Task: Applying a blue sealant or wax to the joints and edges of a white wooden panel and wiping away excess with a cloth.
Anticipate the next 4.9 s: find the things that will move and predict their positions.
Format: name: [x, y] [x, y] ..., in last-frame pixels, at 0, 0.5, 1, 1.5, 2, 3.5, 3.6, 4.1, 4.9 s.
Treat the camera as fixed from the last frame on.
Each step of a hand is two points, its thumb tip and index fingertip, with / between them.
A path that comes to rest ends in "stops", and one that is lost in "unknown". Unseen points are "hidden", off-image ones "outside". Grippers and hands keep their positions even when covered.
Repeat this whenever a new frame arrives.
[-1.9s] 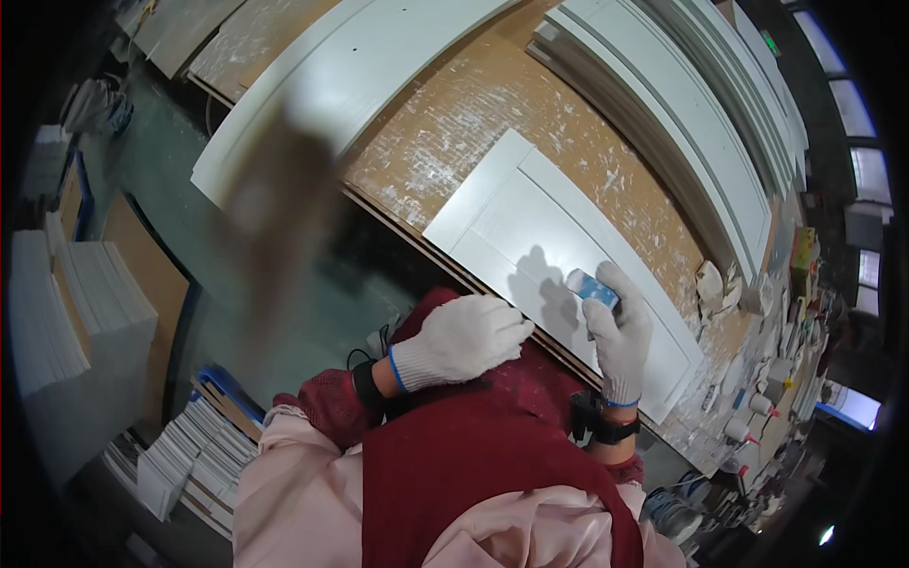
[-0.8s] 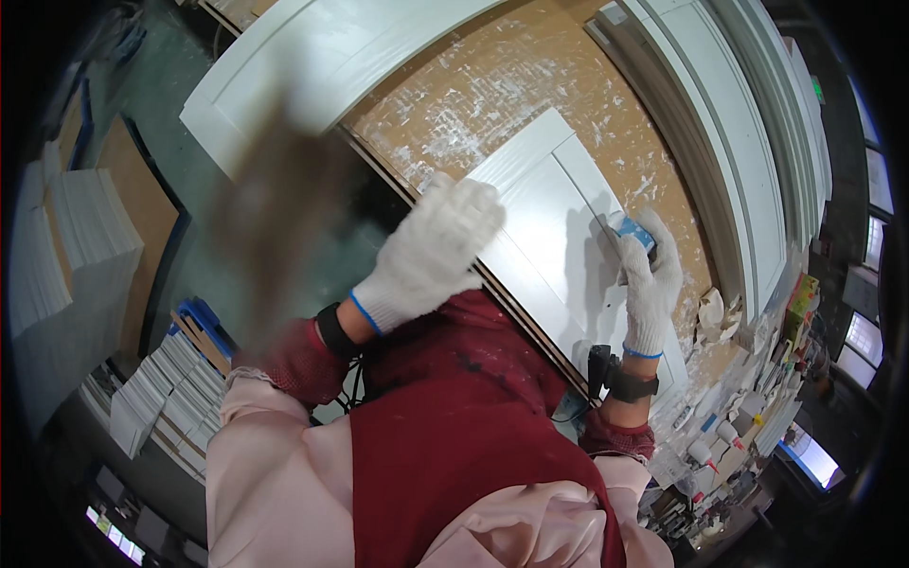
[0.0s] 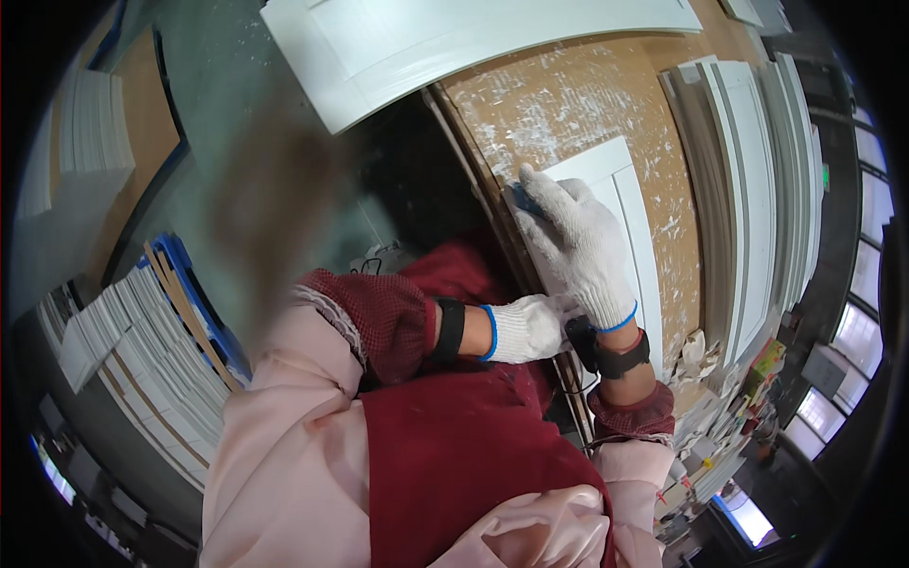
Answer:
blue wax stick: [527, 200] [526, 198] [524, 198] [527, 202] [528, 200] [651, 139] [651, 140] [681, 250] [648, 332]
left hand: [562, 350]/[575, 320] [562, 349]/[576, 328] [566, 346]/[577, 332] [566, 348]/[579, 333] [569, 352]/[581, 330] [558, 335]/[585, 336] [552, 332]/[581, 335] [533, 378]/[534, 362] [511, 378]/[512, 361]
right hand: [524, 220]/[522, 170] [536, 223]/[524, 172] [535, 223]/[524, 172] [529, 221]/[520, 173] [533, 221]/[528, 175] [642, 135]/[652, 128] [642, 136]/[654, 129] [681, 249]/[684, 239] [655, 339]/[652, 321]

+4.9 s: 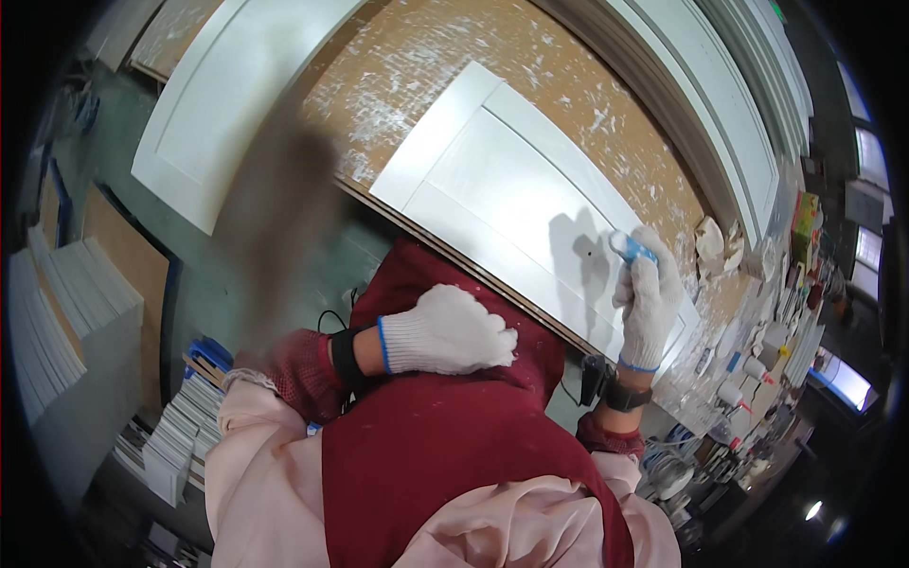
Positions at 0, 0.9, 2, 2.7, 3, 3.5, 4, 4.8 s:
blue wax stick: [632, 250] [665, 393] [624, 311] [519, 127] [516, 121] [509, 125] [495, 142] [460, 181]
left hand: [493, 358]/[490, 339] [511, 314]/[557, 287] [434, 248]/[437, 216] [476, 279]/[498, 260] [481, 272]/[497, 258] [481, 275]/[499, 260] [480, 273]/[500, 259] [470, 280]/[483, 268]
right hand: [641, 255]/[635, 235] [663, 398]/[666, 391] [618, 326]/[632, 296] [509, 144]/[535, 112] [503, 138]/[534, 110] [494, 144]/[528, 111] [481, 164]/[512, 122] [447, 205]/[476, 153]

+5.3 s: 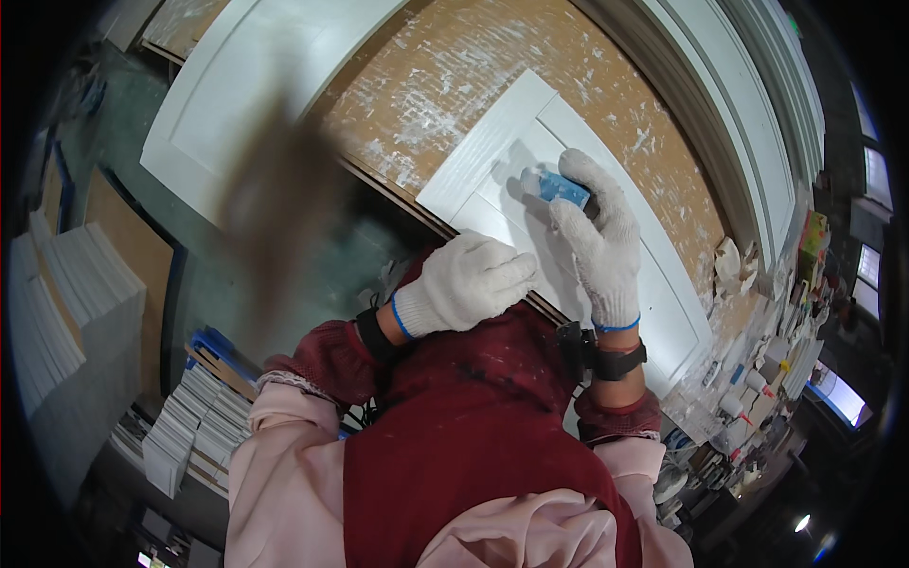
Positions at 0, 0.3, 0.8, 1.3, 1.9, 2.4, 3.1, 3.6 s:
blue wax stick: [560, 189] [522, 187] [521, 198] [587, 265] [626, 311] [650, 343] [695, 374] [693, 348]
left hand: [512, 291]/[533, 281] [513, 290]/[528, 280] [506, 292]/[530, 280] [500, 287]/[523, 279] [500, 285]/[524, 268] [521, 301]/[554, 268] [491, 266]/[529, 228] [522, 279]/[541, 236]
right hand: [557, 202]/[568, 159] [528, 195]/[520, 160] [524, 209]/[515, 181] [592, 272]/[586, 248] [628, 317]/[626, 297] [650, 349]/[651, 330] [697, 376]/[704, 364] [695, 350]/[701, 339]

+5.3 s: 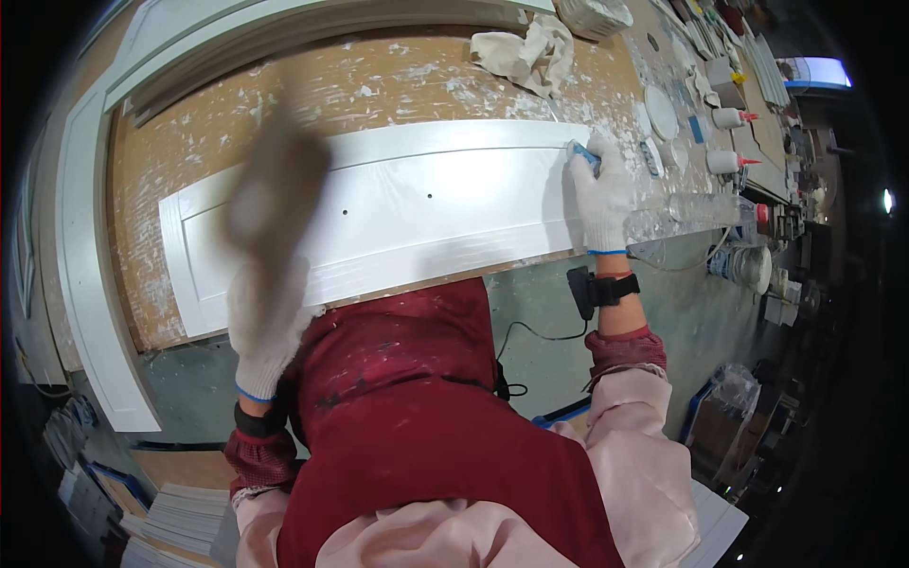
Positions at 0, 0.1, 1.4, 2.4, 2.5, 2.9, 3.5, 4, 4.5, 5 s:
blue wax stick: [585, 155] [579, 154] [595, 142] [581, 144] [573, 135] [599, 167] [596, 137] stops
off-white wiping cloth: [527, 55] [527, 55] [527, 55] [527, 55] [527, 55] [527, 55] [508, 45] [598, 45] [533, 198] [530, 174]
left hand: [314, 305]/[294, 261] [315, 305]/[295, 260] [318, 307]/[294, 261] [292, 310]/[273, 265] [288, 310]/[273, 265] [267, 317]/[252, 274] [336, 228]/[330, 174] [454, 163]/[458, 116] [469, 163]/[472, 117] [469, 162]/[474, 119]
right hand: [574, 156]/[589, 144] [568, 156]/[583, 143] [589, 144]/[595, 134] [577, 146]/[584, 130] [573, 138]/[579, 121] [599, 167]/[597, 154] [507, 73]/[508, 42] [609, 62]/[599, 53] [544, 205]/[535, 189] [524, 149]/[520, 142]

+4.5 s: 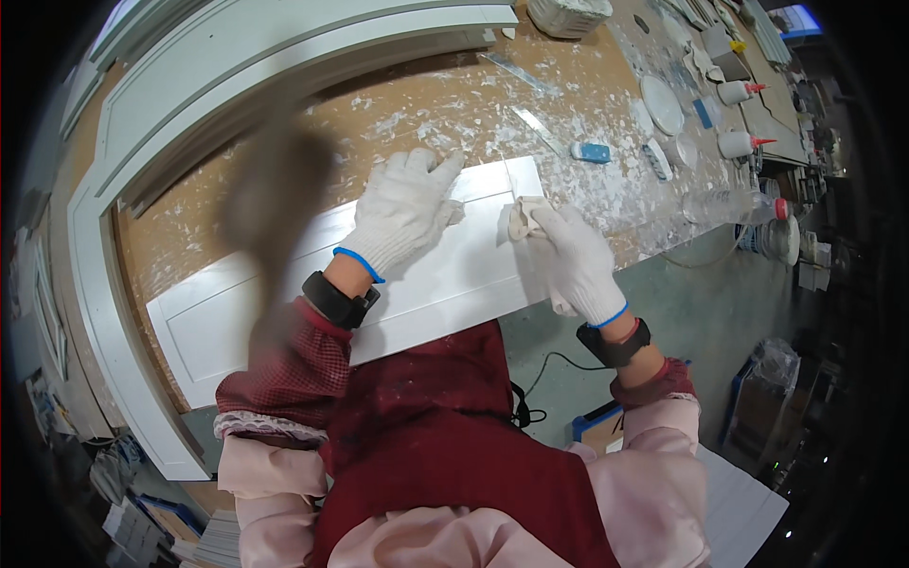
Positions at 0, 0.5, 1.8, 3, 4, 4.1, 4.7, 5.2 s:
off-white wiping cloth: [531, 231] [522, 210] [494, 222] [460, 246] [390, 277] [405, 273] [608, 302] [457, 299]
left hand: [457, 209]/[454, 158] [457, 208]/[456, 160] [454, 207]/[451, 163] [455, 195]/[445, 159] [314, 254]/[302, 204] [311, 255]/[298, 206] [309, 255]/[301, 203] [396, 228]/[391, 175]
right hand: [543, 237]/[532, 221] [512, 186]/[508, 176] [483, 176]/[471, 165] [463, 166]/[450, 146] [371, 207]/[352, 191] [389, 197]/[369, 179] [612, 251]/[619, 245] [467, 326]/[456, 296]

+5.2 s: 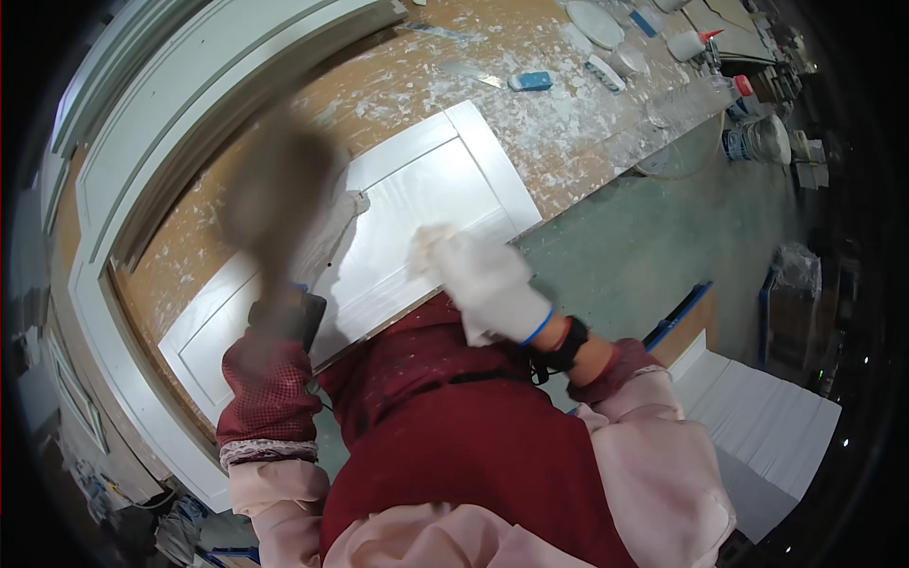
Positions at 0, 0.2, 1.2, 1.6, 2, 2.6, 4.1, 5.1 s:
off-white wiping cloth: [436, 256] [496, 203] [466, 232] [488, 212] [472, 212] [453, 221] [255, 408] [259, 406]
left hand: [361, 205]/[345, 160] [353, 198]/[338, 152] [358, 200]/[344, 158] [366, 197]/[353, 155] [369, 190]/[353, 150] [299, 292]/[272, 270] [338, 254]/[315, 245] [347, 262]/[336, 240]
right hand: [455, 280]/[436, 254] [500, 216]/[488, 190] [468, 233]/[465, 226] [490, 205]/[482, 201] [470, 223]/[466, 217] [442, 226]/[431, 225] [257, 406]/[250, 407] [263, 405]/[252, 404]

